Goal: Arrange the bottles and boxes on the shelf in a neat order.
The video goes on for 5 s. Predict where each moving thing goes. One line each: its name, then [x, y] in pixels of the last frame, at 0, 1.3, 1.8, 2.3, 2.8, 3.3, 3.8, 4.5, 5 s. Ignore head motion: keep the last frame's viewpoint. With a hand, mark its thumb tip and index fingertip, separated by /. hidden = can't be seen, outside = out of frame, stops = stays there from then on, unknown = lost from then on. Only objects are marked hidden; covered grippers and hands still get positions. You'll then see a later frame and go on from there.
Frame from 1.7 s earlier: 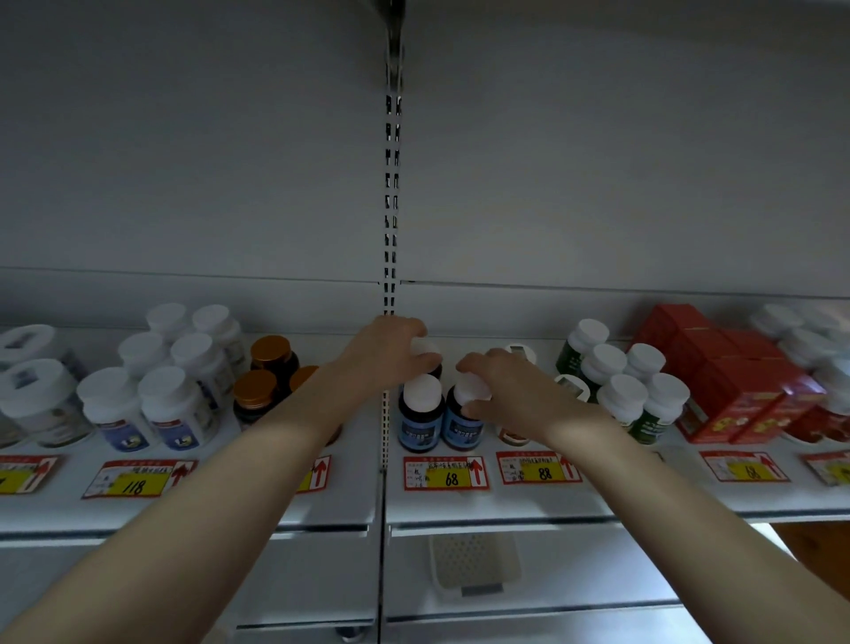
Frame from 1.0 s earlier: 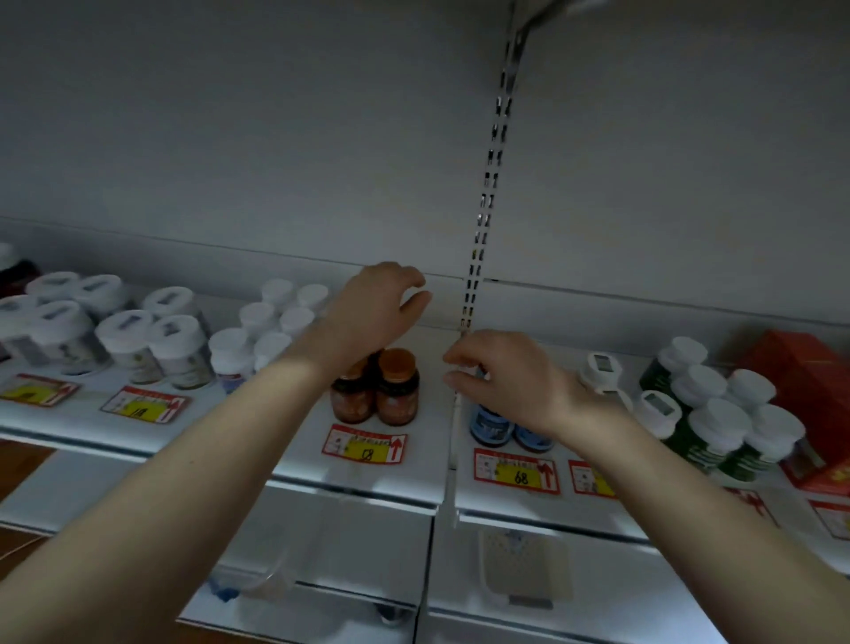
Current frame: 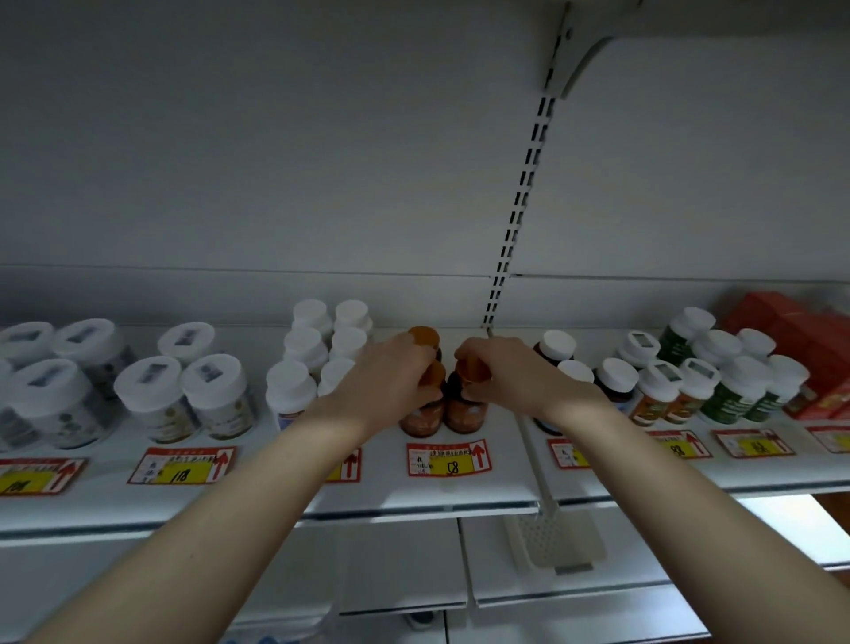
white bottle with blue label: [291, 393] [291, 393] [297, 408] stops
white bottle with blue label: [337, 380] [337, 380] [338, 402] [335, 402] [332, 392] stops
left hand: [444, 380]/[434, 370] [332, 332]/[316, 324] [303, 380]/[309, 361] [307, 387]/[314, 364] [317, 340]/[311, 331] [316, 340]/[307, 336] [324, 311]/[316, 297] [311, 268]/[310, 271] [196, 289]/[199, 295]
right hand: [460, 385]/[455, 355] [376, 370]/[367, 350] [323, 387]/[320, 345] [323, 388]/[325, 348] [329, 339]/[345, 318] [329, 341]/[343, 321] [332, 312]/[353, 298] [332, 326]/[340, 323] [220, 361]/[231, 333]

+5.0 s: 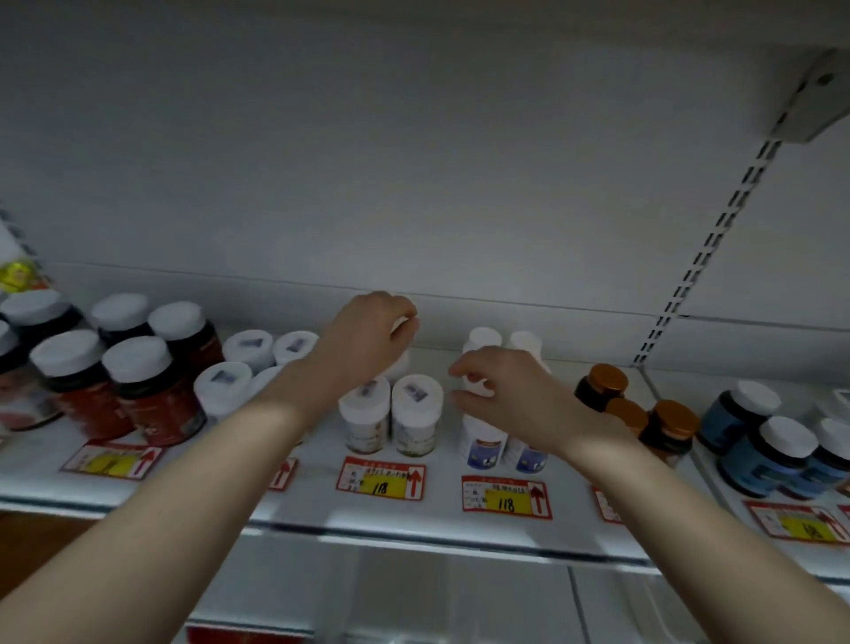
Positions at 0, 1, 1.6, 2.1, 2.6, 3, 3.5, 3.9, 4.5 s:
white jar with yellowish label: [417, 414] [397, 417] [402, 414] [401, 414] [403, 414] [404, 413] stops
white jar with yellowish label: [393, 363] [393, 363] [393, 363] [388, 363] [386, 359] [379, 359] stops
white jar with barcode lid: [224, 392] [224, 392] [224, 392] [224, 392] [224, 392] [224, 392] [224, 392] [224, 392] [233, 406]
white jar with barcode lid: [272, 388] [272, 388] [272, 388] [272, 388] [272, 388] [272, 388] [272, 388] [272, 388] [273, 406]
left hand: [415, 314]/[406, 319] [376, 401]/[380, 373] [400, 343]/[391, 320] [405, 354]/[397, 335] [403, 364]/[399, 335] [392, 357]/[396, 333] [384, 311]/[377, 311] [259, 322]/[235, 337] [222, 387]/[218, 383]
right hand: [443, 384]/[440, 357] [412, 405]/[420, 411] [402, 405]/[411, 389] [399, 404]/[402, 384] [401, 402]/[403, 384] [400, 403]/[403, 384] [387, 391]/[402, 392] [301, 368]/[305, 352] [251, 400]/[268, 366]

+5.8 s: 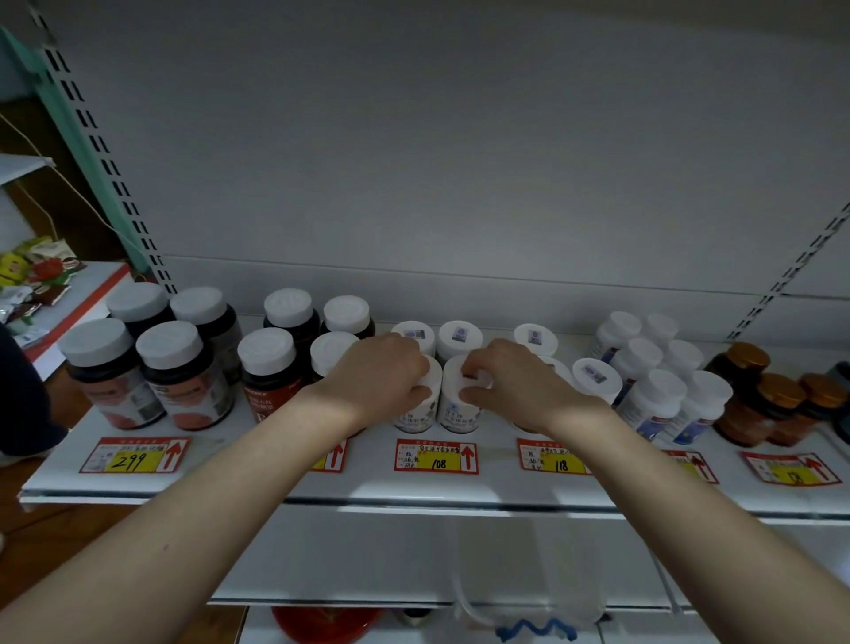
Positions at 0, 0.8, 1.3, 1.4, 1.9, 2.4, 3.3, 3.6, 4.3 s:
red Fe bottle with white cap: [272, 374] [272, 374] [272, 374] [272, 374] [272, 374] [272, 374] [280, 387] stops
red Fe bottle with white cap: [335, 364] [335, 364] [335, 364] [335, 364] [335, 364] [335, 364] [329, 385] stops
left hand: [436, 375]/[411, 372] [428, 325]/[420, 319] [431, 338]/[416, 332] [430, 338]/[419, 331] [425, 297]/[403, 314] [323, 284]/[312, 266] [288, 357]/[299, 327] [291, 354]/[295, 323] [307, 309]/[300, 295]
right hand: [465, 384]/[477, 374] [460, 345]/[462, 327] [445, 334]/[461, 321] [446, 334]/[465, 324] [459, 326]/[467, 319] [350, 353]/[348, 332] [321, 379]/[324, 328] [314, 376]/[321, 323] [321, 314]/[345, 291]

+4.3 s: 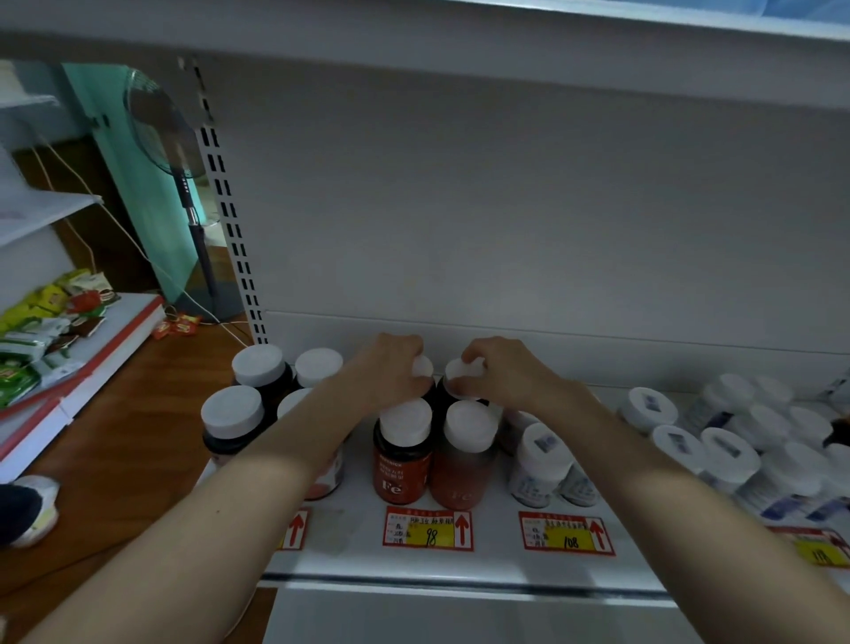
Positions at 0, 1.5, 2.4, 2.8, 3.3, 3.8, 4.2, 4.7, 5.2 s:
red Fe bottle with white cap: [413, 382] [395, 383] stops
dark bottle with pink and white label: [235, 426] [235, 426] [236, 445] [234, 447] [239, 452] [236, 450] [244, 447] stops
left hand: [428, 375]/[413, 357] [332, 317]/[313, 327] [238, 426]/[263, 378] [233, 430]/[260, 386] [256, 429]/[261, 381] [250, 439]/[260, 373] [246, 445]/[261, 370] [264, 342]/[256, 308] [284, 355]/[278, 329]
right hand: [445, 381]/[459, 354] [368, 412]/[366, 382] [285, 449]/[293, 386] [283, 438]/[294, 382] [284, 438]/[301, 380] [281, 441]/[301, 383] [293, 450]/[301, 381] [290, 355]/[316, 327] [294, 359]/[324, 338]

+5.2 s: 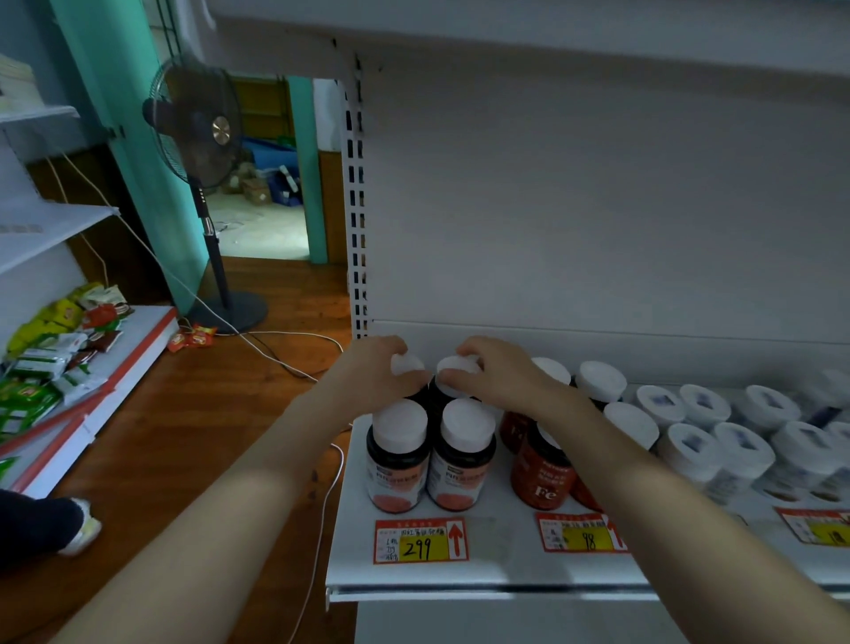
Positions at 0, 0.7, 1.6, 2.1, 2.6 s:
left hand: [426, 364]/[404, 339] [370, 367]/[402, 363] [360, 367]/[400, 362] [391, 336]/[405, 357] [574, 366]/[549, 340]
right hand: [440, 368]/[453, 346] [457, 367]/[466, 348] [460, 373]/[464, 374] [563, 319]/[546, 323] [615, 359]/[608, 338]

